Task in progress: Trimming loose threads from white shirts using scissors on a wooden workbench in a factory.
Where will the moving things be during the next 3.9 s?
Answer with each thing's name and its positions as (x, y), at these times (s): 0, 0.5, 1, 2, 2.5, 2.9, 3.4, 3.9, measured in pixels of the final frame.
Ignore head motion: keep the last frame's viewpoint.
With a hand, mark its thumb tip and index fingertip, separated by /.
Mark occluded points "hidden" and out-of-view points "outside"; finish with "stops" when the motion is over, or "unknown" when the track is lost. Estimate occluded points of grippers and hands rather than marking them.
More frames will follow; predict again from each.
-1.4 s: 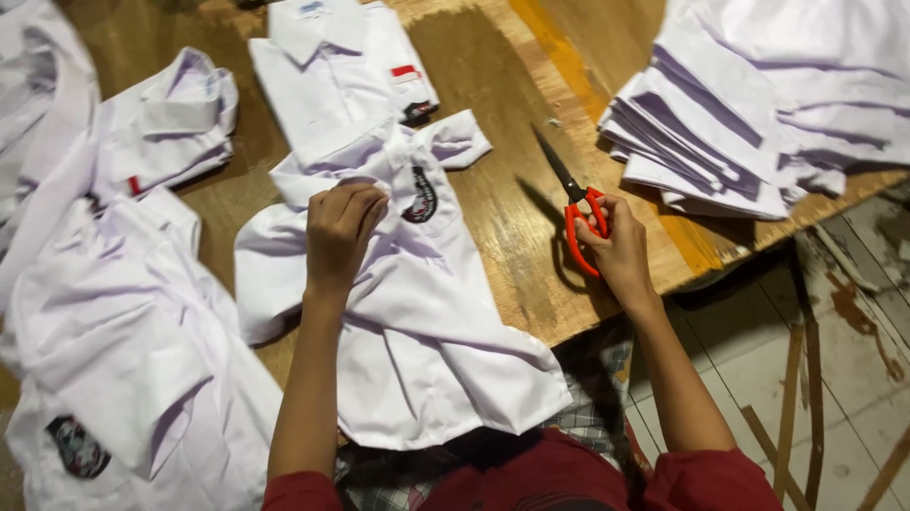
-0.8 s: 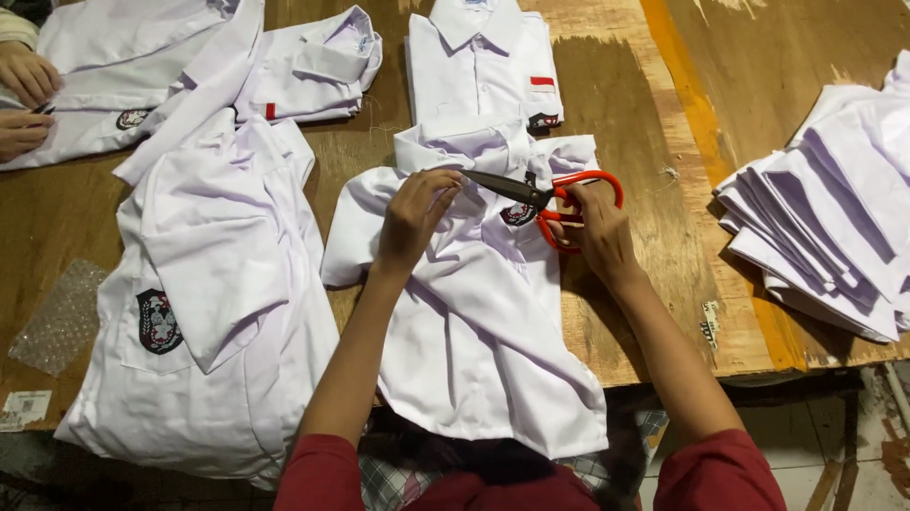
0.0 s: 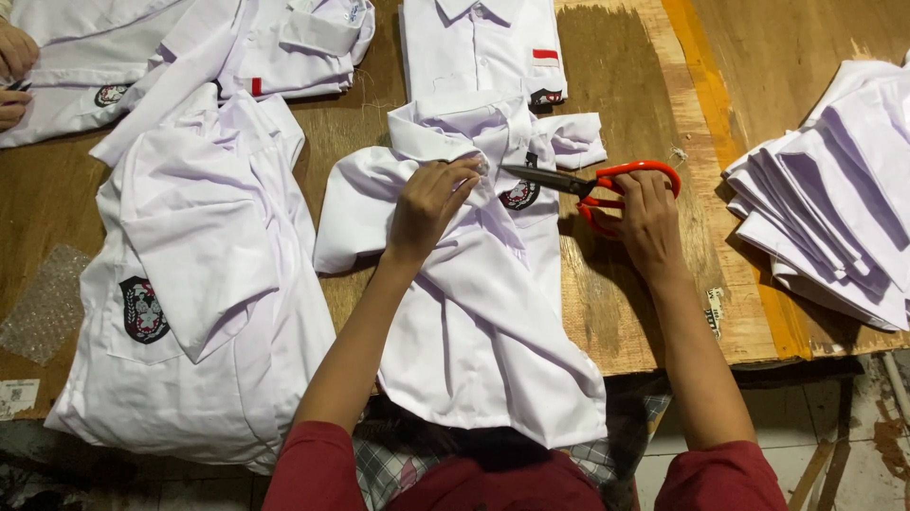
red-handled scissors: (584, 189) (593, 183) (579, 198) (600, 183) (606, 177) (597, 184) (590, 180) (592, 179)
left hand: (479, 177)/(476, 178) (482, 168)/(479, 169) (485, 168)/(481, 170) (490, 194)/(486, 197) (531, 211)/(525, 210) (489, 163)/(490, 139) (473, 182)/(490, 157) (469, 189)/(479, 136)
right hand: (592, 205)/(614, 173) (598, 213)/(622, 181) (590, 224)/(604, 187) (600, 203)/(623, 171) (604, 188)/(628, 172) (598, 197)/(623, 174) stops

